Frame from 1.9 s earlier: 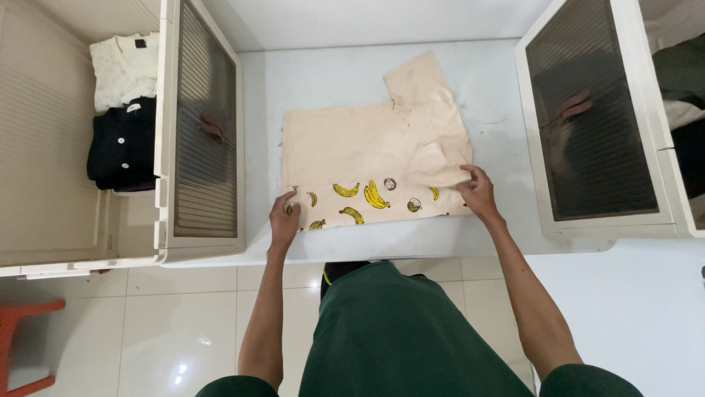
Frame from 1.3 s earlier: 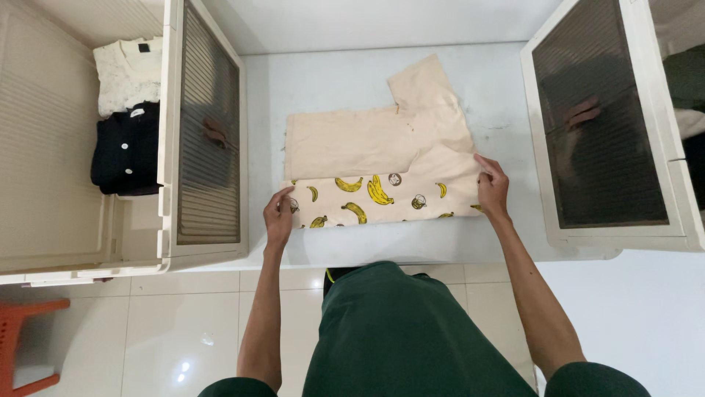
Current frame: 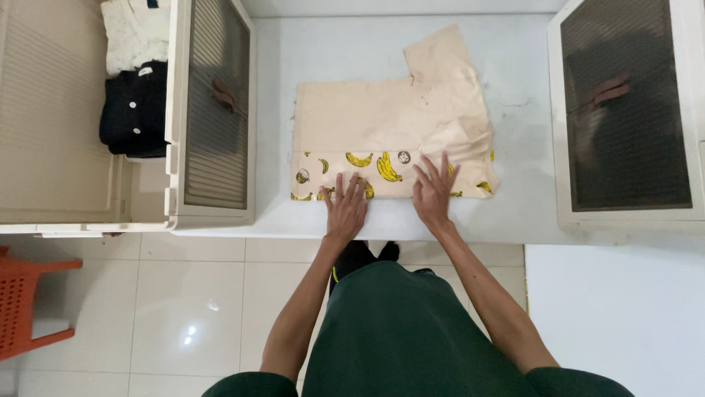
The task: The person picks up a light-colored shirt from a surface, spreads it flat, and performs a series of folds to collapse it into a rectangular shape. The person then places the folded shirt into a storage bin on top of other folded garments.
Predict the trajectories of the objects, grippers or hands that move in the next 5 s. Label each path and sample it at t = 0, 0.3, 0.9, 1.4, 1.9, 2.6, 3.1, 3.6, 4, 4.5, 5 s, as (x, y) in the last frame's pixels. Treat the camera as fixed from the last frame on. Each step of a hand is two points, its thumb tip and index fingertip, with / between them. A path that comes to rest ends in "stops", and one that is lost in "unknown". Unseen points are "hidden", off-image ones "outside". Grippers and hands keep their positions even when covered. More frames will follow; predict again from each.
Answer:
left hand: (365, 202)/(363, 180) (364, 205)/(362, 181) (363, 206)/(361, 182) (308, 207)/(291, 190) (376, 205)/(374, 181) (335, 195)/(325, 171) (340, 195)/(325, 171) (329, 207)/(313, 185) (326, 212)/(310, 190) (326, 211)/(306, 189) (328, 211)/(318, 193)
right hand: (418, 181)/(414, 168) (383, 203)/(381, 180) (460, 201)/(480, 178) (464, 199)/(484, 177) (391, 213)/(395, 187) (443, 193)/(462, 172) (425, 198)/(437, 172) (447, 204)/(462, 181) (442, 212)/(458, 191) (466, 215)/(460, 194) (482, 198)/(476, 190)

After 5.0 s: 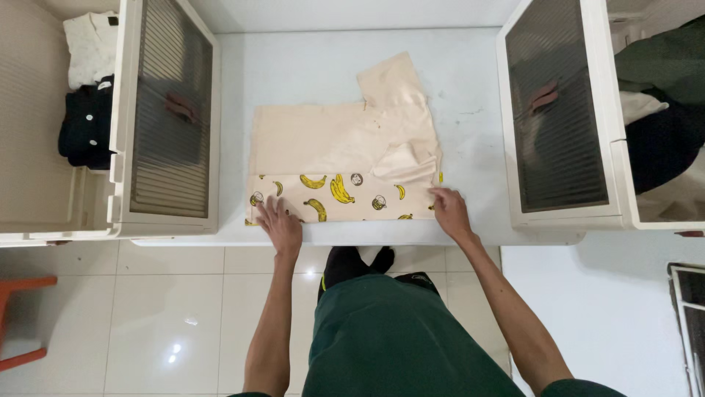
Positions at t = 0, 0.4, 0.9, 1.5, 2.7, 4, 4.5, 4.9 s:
left hand: (291, 217)/(280, 200) (368, 186)/(370, 179) (385, 173)/(382, 156) (386, 178)/(383, 172) (376, 199)/(378, 192) (374, 209)/(378, 180) (376, 207)/(375, 180) (373, 207)/(373, 186)
right hand: (437, 199)/(431, 191) (425, 167)/(427, 158) (423, 179)/(430, 162) (423, 173)/(426, 170) (436, 198)/(432, 199) (430, 206)/(428, 174) (430, 207)/(435, 177) (447, 200)/(447, 189)

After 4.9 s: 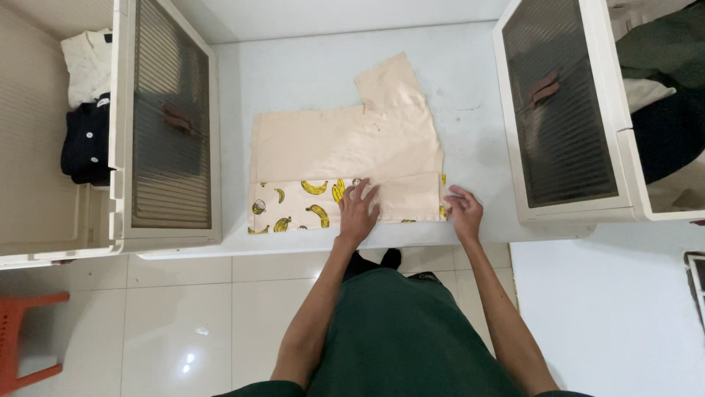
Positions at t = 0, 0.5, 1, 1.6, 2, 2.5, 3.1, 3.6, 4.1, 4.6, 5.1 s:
left hand: (376, 208)/(376, 187) (378, 212)/(375, 190) (380, 210)/(376, 188) (320, 206)/(307, 186) (310, 213)/(295, 194) (313, 217)/(296, 197) (324, 207)/(311, 187) (306, 204)/(290, 187) (353, 191)/(347, 170) (310, 175)/(303, 150) (292, 161)/(281, 142)
right hand: (452, 198)/(451, 187) (402, 206)/(393, 190) (402, 200)/(408, 177) (437, 201)/(459, 175) (441, 202)/(456, 179) (447, 197)/(457, 181) (418, 191)/(428, 167) (429, 187)/(445, 165) (392, 182)/(396, 161) (405, 153)/(417, 131) (412, 147)/(419, 124)

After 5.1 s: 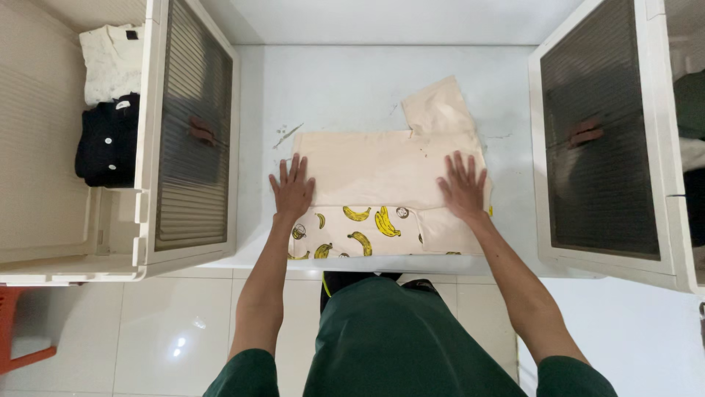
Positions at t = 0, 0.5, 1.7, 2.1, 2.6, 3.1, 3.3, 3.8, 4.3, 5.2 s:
cream banana-print shirt: (390, 190) (390, 190) (392, 188) (394, 187) (393, 188) (391, 210) (390, 214) stops
left hand: (312, 180)/(303, 159) (309, 163)/(292, 149) (303, 152)/(302, 147) (308, 142)/(303, 141) (296, 147)/(295, 147) (296, 202)/(304, 199) (308, 210)/(306, 201) (301, 201)/(300, 188) (308, 215)/(301, 199) (304, 204)/(305, 197)
right hand: (437, 180)/(447, 156) (459, 164)/(466, 151) (465, 128)/(468, 128) (460, 125)/(465, 122) (477, 136)/(477, 137) (483, 204)/(482, 206) (478, 208)/(478, 211) (483, 203)/(484, 208) (475, 201)/(473, 202) (486, 206)/(489, 203)

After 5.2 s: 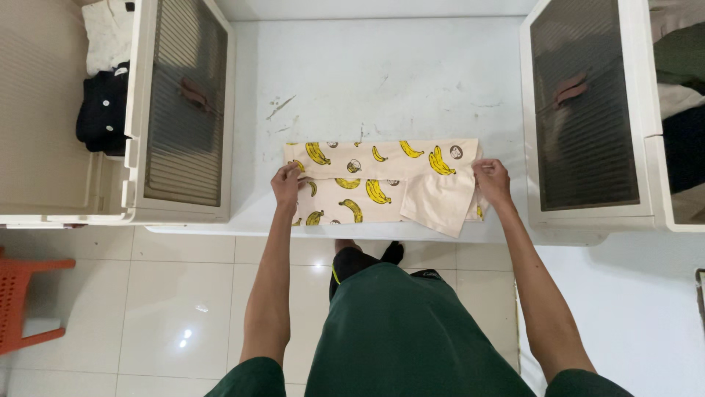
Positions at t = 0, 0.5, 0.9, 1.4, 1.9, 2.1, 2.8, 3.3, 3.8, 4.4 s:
cream banana-print shirt: (383, 183) (376, 172) (372, 166) (371, 170) (375, 155) stops
left hand: (297, 170)/(298, 164) (292, 178)/(296, 157) (290, 165)/(293, 151) (289, 178)/(287, 157) (367, 175)/(364, 153) (361, 168)/(357, 145) (328, 166)/(309, 141) (327, 165)/(296, 141) (323, 177)/(305, 156) (347, 195)/(326, 172)
right hand: (475, 167)/(478, 164) (470, 162)/(471, 140) (469, 165)/(473, 136) (468, 162)/(471, 139) (405, 166)/(404, 151) (389, 169)/(393, 147) (453, 156)/(469, 134) (451, 157)/(467, 135) (453, 163)/(468, 142) (445, 179)/(456, 160)

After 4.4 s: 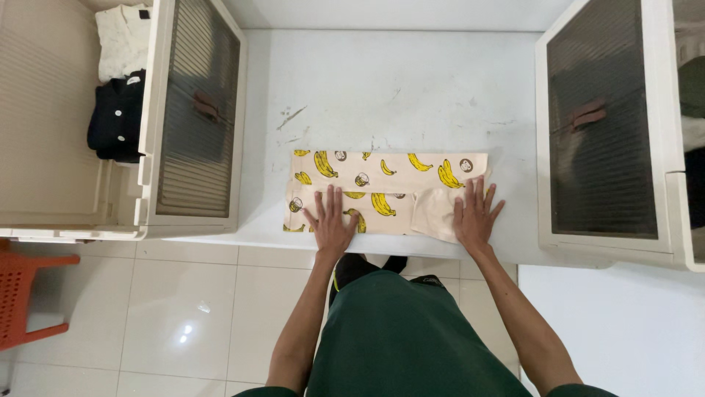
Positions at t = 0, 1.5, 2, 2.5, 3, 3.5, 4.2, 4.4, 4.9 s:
cream banana-print shirt: (387, 193) (387, 193) (384, 200) (387, 206) (384, 204) (380, 184) (379, 159) (380, 150) (377, 144)
left hand: (357, 213)/(337, 188) (393, 221)/(398, 202) (394, 216)/(395, 199) (394, 208)/(390, 200) (390, 204)/(388, 197) (391, 195)/(384, 193) (400, 153)/(389, 138) (403, 162)/(401, 145) (388, 169)/(405, 140)
right hand: (458, 201)/(470, 181) (449, 205)/(452, 204) (443, 211)/(438, 207) (447, 224)/(444, 210) (454, 212)/(448, 207) (447, 202)/(448, 208) (452, 154)/(459, 139) (448, 164)/(446, 148) (448, 170)/(453, 137)

